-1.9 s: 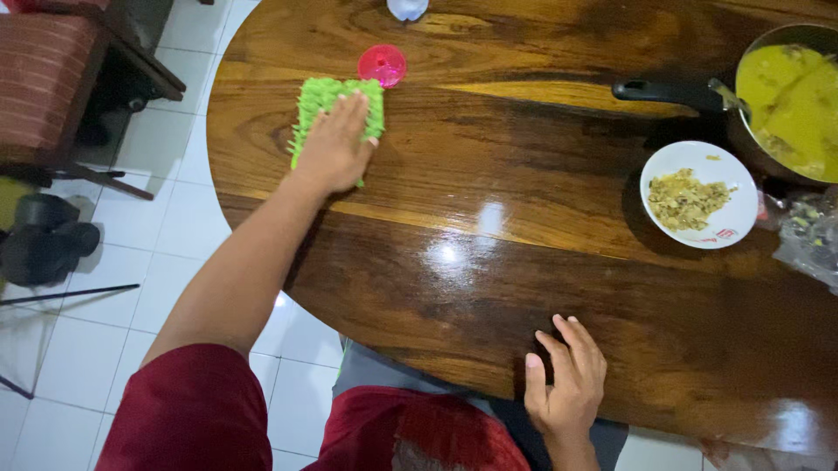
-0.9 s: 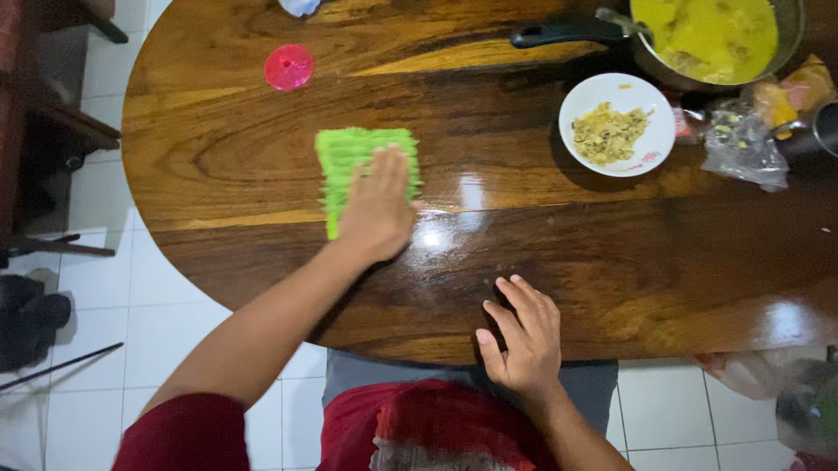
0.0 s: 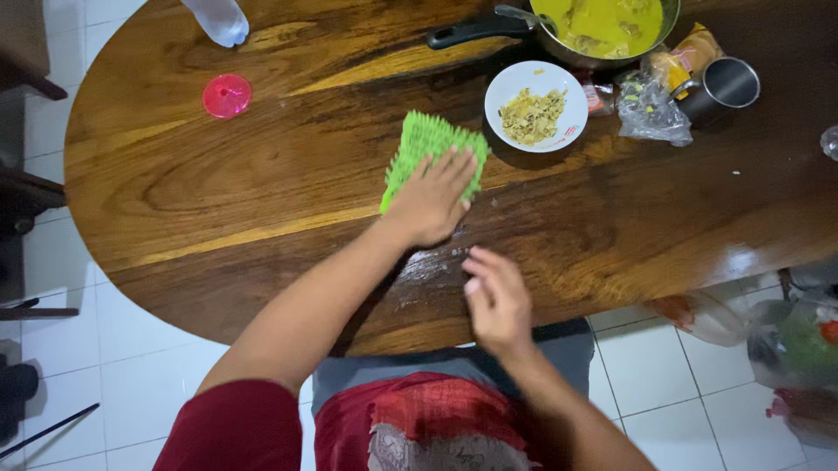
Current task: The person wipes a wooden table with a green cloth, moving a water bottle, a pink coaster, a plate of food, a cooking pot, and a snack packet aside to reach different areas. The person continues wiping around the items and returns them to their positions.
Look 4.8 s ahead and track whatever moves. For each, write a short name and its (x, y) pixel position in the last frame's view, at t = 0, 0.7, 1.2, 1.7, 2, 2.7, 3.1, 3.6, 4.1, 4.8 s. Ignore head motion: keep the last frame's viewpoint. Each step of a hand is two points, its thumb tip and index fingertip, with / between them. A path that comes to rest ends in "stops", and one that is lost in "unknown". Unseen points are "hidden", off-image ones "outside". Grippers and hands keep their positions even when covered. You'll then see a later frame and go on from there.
green microfiber cloth: (435, 160) (407, 229) (405, 227) (401, 232) (432, 200) (479, 73) (532, 151) (552, 184) (457, 147) (473, 174)
white plate of food: (536, 106) (533, 107) (397, 107) (350, 107) stops
left hand: (466, 201)/(472, 156) (442, 273)/(449, 229) (441, 274)/(448, 228) (433, 250)/(424, 217) (457, 210)/(450, 168) (510, 77)/(496, 57) (563, 170)/(548, 128) (468, 263)/(459, 207) (420, 265)/(402, 217) (463, 221)/(450, 172)
right hand: (477, 278)/(475, 262) (583, 114)/(565, 111) (448, 108)/(435, 115) (404, 136)/(419, 114) (540, 224)/(552, 204) (566, 265)/(577, 240) (566, 263)/(579, 240) (535, 221)/(550, 186) (426, 198)/(428, 148) (464, 210)/(453, 174)

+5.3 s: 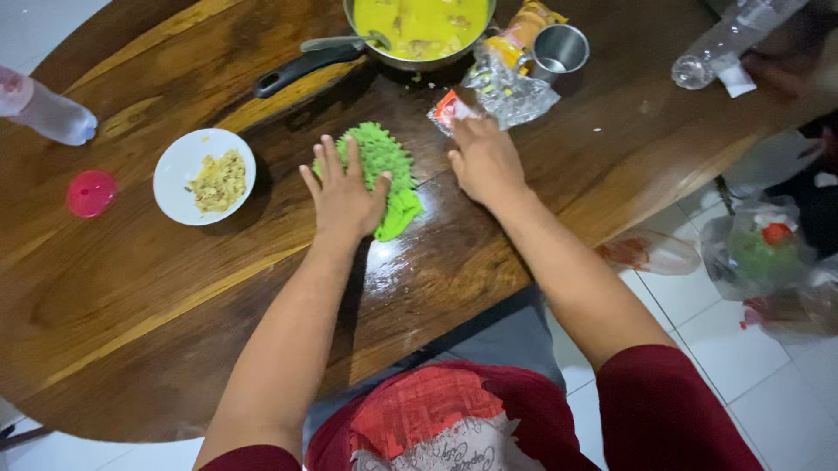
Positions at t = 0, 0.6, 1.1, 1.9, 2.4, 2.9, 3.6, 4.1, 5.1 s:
yellow snack packet: (522, 33) (522, 33) (522, 33) (522, 33) (522, 33) (522, 33) (522, 33) outside (532, 30)
small red and white sachet: (453, 111) (577, 205) hidden hidden hidden hidden hidden hidden hidden
crumpled clear plastic bag: (509, 90) (509, 90) (509, 90) (519, 129) (800, 219) hidden hidden hidden hidden
stainless steel mug: (559, 52) (559, 52) (559, 52) (559, 52) (559, 52) (559, 52) (570, 41) (597, 29) (597, 29)
small clear plastic cup: hidden hidden hidden hidden hidden hidden hidden (490, 35) (486, 52)
right hand: (455, 155)/(455, 128) (616, 203)/(610, 200) (826, 204)/(834, 191) (550, 126)/(552, 128) (806, 257)/(800, 253) (711, 223)/(716, 217) (554, 74)/outside (506, 40)/(508, 25) (499, 53)/(503, 52)

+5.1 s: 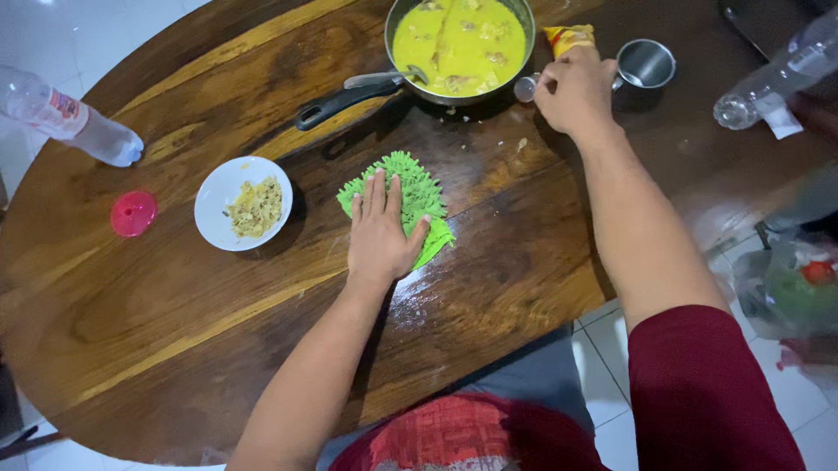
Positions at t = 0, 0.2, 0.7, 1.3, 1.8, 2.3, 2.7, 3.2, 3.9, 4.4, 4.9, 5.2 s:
green microfiber cloth: (398, 204) (398, 204) (397, 204) (432, 216) (442, 216) (444, 218) (447, 217) (462, 239) (468, 246) (468, 246) (461, 252) (438, 245)
small clear plastic cup: (526, 89) (540, 92) (631, 161) (718, 288) (651, 345) hidden hidden hidden hidden hidden hidden hidden
left hand: (426, 217)/(391, 175) (426, 217)/(392, 175) (428, 217)/(393, 174) (462, 233)/(426, 191) (471, 237)/(438, 192) (472, 238)/(439, 192) (474, 238)/(439, 192) (485, 266)/(460, 218) (439, 309)/(427, 261) (424, 297)/(413, 251) (303, 367)/(284, 338) (281, 387)/(258, 365)
right hand: (540, 90)/(544, 89) (555, 92)/(557, 94) (649, 166)/(644, 172) (730, 296)/(720, 295) (657, 347)/(654, 349) (822, 313)/(812, 310) (649, 339)/(646, 333) (553, 279)/(555, 270) (652, 263)/(645, 244) (764, 256)/(776, 248) (462, 204)/(456, 188) (340, 105)/(340, 110)

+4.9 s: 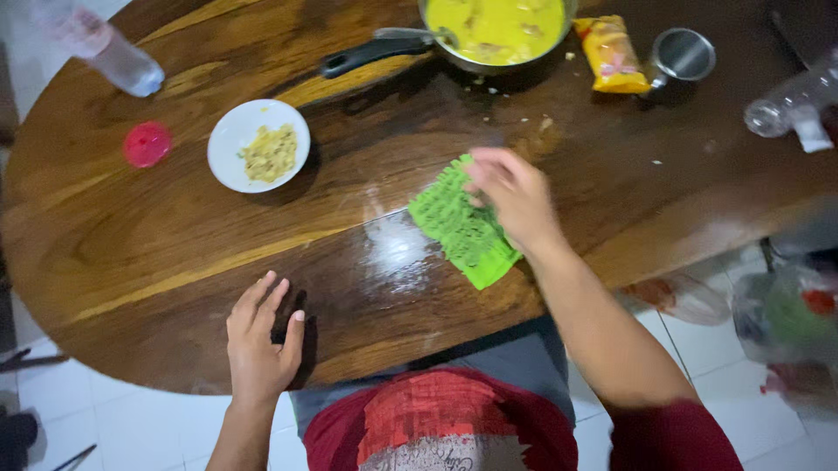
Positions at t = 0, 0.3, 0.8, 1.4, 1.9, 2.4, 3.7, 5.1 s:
green microfiber cloth: (469, 220) (447, 209) (447, 209) (447, 209) (447, 209) (447, 209) (399, 62) (809, 204)
cooking pot of yellow curry: (496, 20) (496, 20) (487, 13) outside (320, 20) (257, 46) (272, 37) (272, 37)
left hand: (299, 313)/(284, 282) (275, 331)/(255, 305) (272, 333)/(256, 311) (275, 334)/(260, 311) (274, 333)/(259, 309) (274, 331)/(261, 308) stops
right hand: (476, 175)/(472, 158) (366, 62)/(364, 67) (398, 81)/(402, 88) (419, 109)/(428, 111) (353, 134)/(359, 133) (300, 153)/(302, 158) (364, 75)/(384, 38) (800, 222)/(790, 223)

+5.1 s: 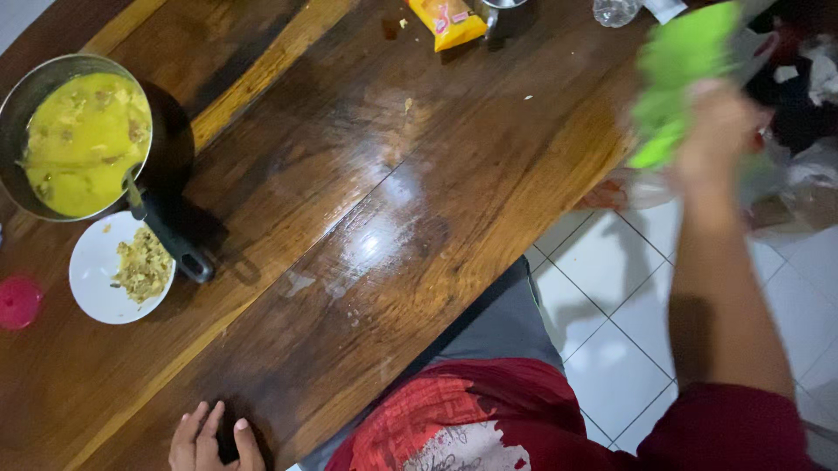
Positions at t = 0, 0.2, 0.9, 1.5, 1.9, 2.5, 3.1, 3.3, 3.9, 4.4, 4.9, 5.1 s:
green microfiber cloth: (683, 81) (420, 199) (364, 204) (364, 204) (370, 199) (374, 145) (310, 62) (285, 9) (313, 172) (307, 59) (209, 67) (210, 118)
yellow snack packet: (446, 18) (446, 18) (436, 6) (274, 199) (268, 222) stops
left hand: (238, 418)/(219, 407) (240, 421)/(220, 409) (237, 424)/(218, 411) (233, 429)/(214, 414) (236, 424)/(216, 410) (237, 425)/(219, 411) (241, 425)/(224, 411) (239, 429)/(225, 416) (245, 427)/(233, 415) (252, 428)/(244, 419) (240, 428)/(231, 418) (232, 429)/(224, 417)
right hand: (685, 99)/(678, 102) (432, 232)/(415, 210) (450, 54)/(465, 10) (319, 230)/(314, 191) (391, 232)/(365, 206) (371, 194)/(363, 150) (293, 84)/(300, 34) (268, 32)/outside (329, 217)/(317, 166) (296, 91)/(303, 40) (210, 101)/(192, 59) (217, 162)/(195, 119)

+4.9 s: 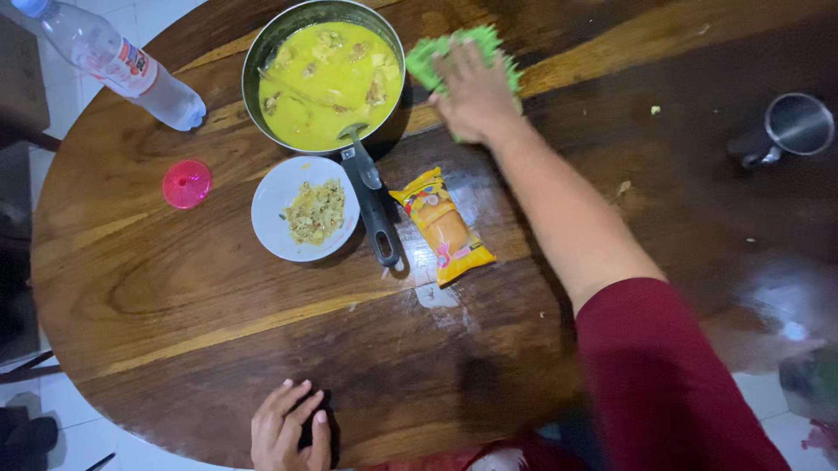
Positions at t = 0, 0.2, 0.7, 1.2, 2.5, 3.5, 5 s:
green microfiber cloth: (463, 75) (448, 121) (536, 167) (543, 108) outside (706, 281) (728, 253)
left hand: (319, 408)/(317, 395) (316, 407)/(315, 393) (316, 407)/(315, 393) (319, 405)/(317, 391) (313, 400)/(312, 388) (301, 393)/(300, 383) (311, 395)/(308, 385)
right hand: (433, 98)/(436, 55) (415, 155)/(415, 108) (505, 196)/(518, 147) (502, 121)/(533, 79) outside (659, 303)/(685, 257) (663, 265)/(694, 222)

